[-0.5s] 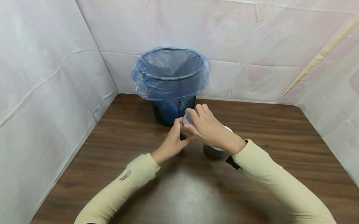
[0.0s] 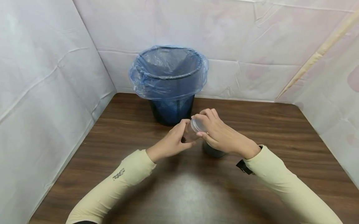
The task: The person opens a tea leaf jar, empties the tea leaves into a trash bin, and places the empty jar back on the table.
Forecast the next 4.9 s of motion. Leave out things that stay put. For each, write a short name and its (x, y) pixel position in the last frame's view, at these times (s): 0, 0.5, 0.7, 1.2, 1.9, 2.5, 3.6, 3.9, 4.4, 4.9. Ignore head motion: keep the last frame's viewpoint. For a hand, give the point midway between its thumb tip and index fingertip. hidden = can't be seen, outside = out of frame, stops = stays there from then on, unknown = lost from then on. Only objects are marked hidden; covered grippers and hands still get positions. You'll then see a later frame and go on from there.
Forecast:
tall clear plastic jar: (189, 133) (189, 136) (189, 136) (190, 137) stops
small translucent jar lid: (197, 125) (203, 131) (203, 131) (204, 134) stops
left hand: (193, 133) (191, 137) (191, 137) (191, 139) stops
right hand: (194, 125) (201, 139) (198, 132) (202, 136) stops

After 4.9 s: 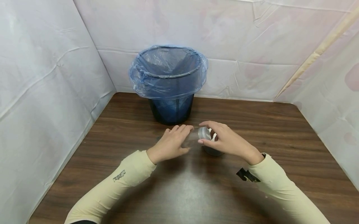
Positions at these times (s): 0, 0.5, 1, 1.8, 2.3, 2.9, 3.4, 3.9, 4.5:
tall clear plastic jar: (190, 138) (190, 138) (189, 138) (188, 138) (188, 138) (186, 138) (186, 138) (186, 137) (182, 133)
small translucent jar lid: (204, 134) (204, 135) (209, 134) (241, 129) (255, 133) (252, 135) (253, 136) stops
left hand: (191, 140) (190, 140) (189, 139) (186, 139) (187, 140) (185, 139) (184, 139) (184, 139) (179, 135)
right hand: (199, 134) (198, 138) (206, 136) (238, 130) (250, 132) (248, 134) (248, 135) (249, 137) (252, 111)

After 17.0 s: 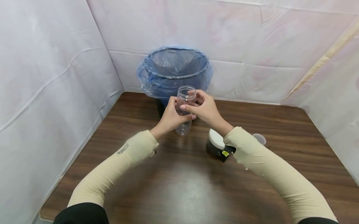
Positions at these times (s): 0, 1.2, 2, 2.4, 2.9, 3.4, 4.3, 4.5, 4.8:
tall clear plastic jar: (185, 111) (179, 126) stops
left hand: (188, 108) (181, 124) (181, 126) (181, 127) (168, 128) (191, 152) (216, 145) stops
right hand: (185, 99) (179, 117) (178, 119) (177, 120) (193, 119) (214, 121) (214, 134) stops

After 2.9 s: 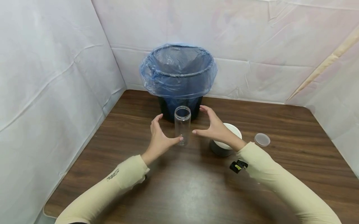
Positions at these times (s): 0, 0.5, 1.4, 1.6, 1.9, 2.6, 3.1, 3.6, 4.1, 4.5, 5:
wide dark container with white lid: (225, 140) (225, 140) (225, 140) (225, 138) (225, 139) (225, 138) (226, 135) (223, 136) (218, 144) (216, 152) (214, 145)
left hand: (171, 127) (194, 152) (219, 145) (219, 143) (220, 143) (223, 141) (227, 136) (224, 137) (221, 144) (216, 154) (215, 146)
right hand: (197, 118) (218, 120) (217, 134) (217, 134) (217, 133) (218, 131) (219, 127) (216, 129) (212, 140) (211, 148) (213, 138)

